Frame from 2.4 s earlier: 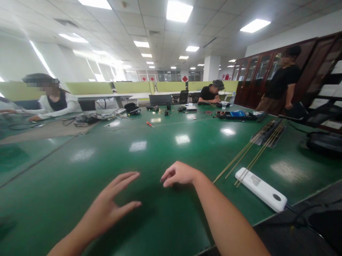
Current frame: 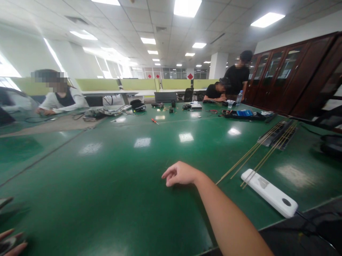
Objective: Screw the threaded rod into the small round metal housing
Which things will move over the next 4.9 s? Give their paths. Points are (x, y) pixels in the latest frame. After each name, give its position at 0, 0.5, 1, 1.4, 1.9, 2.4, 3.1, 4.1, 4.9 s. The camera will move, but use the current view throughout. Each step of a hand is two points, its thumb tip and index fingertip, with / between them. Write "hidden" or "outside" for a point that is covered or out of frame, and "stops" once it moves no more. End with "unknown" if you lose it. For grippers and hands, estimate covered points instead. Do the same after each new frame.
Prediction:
round metal housing with threaded rod: hidden (143, 161) (157, 170) (160, 173) stops
right hand: (168, 188)/(162, 180) (171, 176)/(167, 167) (166, 179)/(164, 167) (166, 177)/(164, 171) (165, 178)/(165, 175) (166, 177)/(165, 175) (167, 177)/(166, 175) stops

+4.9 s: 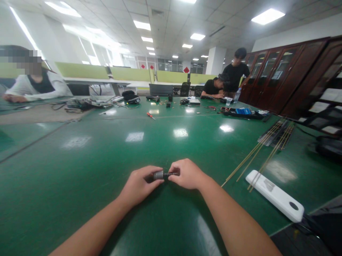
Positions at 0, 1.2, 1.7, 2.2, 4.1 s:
round metal housing with threaded rod: (160, 175) (158, 173) (158, 173) (158, 172) outside
left hand: (162, 179)/(163, 172) (160, 178)/(161, 169) (160, 178)/(160, 169) (160, 178)/(160, 169) (119, 229)/(123, 203)
right hand: (170, 178)/(170, 176) (175, 176)/(174, 174) (176, 175)/(175, 173) (177, 174)/(176, 173) (174, 202)/(167, 194)

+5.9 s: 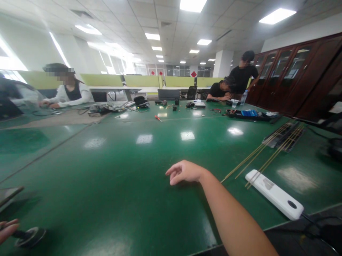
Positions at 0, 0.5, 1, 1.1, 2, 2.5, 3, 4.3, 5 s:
round metal housing with threaded rod: (30, 238) (88, 189) (117, 165) (120, 163) (162, 170) stops
right hand: (171, 187)/(165, 177) (171, 187)/(165, 177) (172, 184)/(166, 174) (172, 181)/(167, 172) (169, 176)/(167, 169) (168, 175)/(167, 173) stops

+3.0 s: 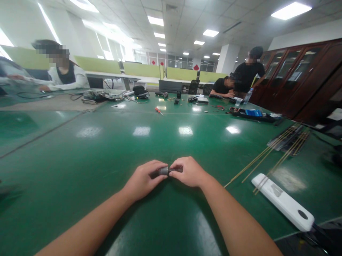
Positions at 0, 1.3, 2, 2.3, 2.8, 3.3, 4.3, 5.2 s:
right hand: (170, 174)/(169, 172) (171, 174)/(169, 173) (171, 174)/(170, 172) (171, 174)/(170, 173) (171, 174)/(171, 173) (172, 174)/(171, 172) (174, 172)/(173, 171) (176, 171)/(175, 169)

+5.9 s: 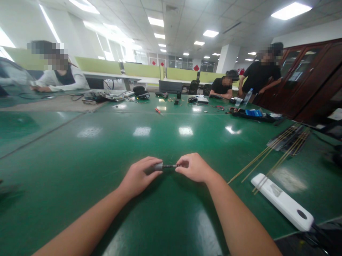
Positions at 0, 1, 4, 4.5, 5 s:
round metal housing with threaded rod: (160, 166) (159, 165) (36, 227) hidden hidden

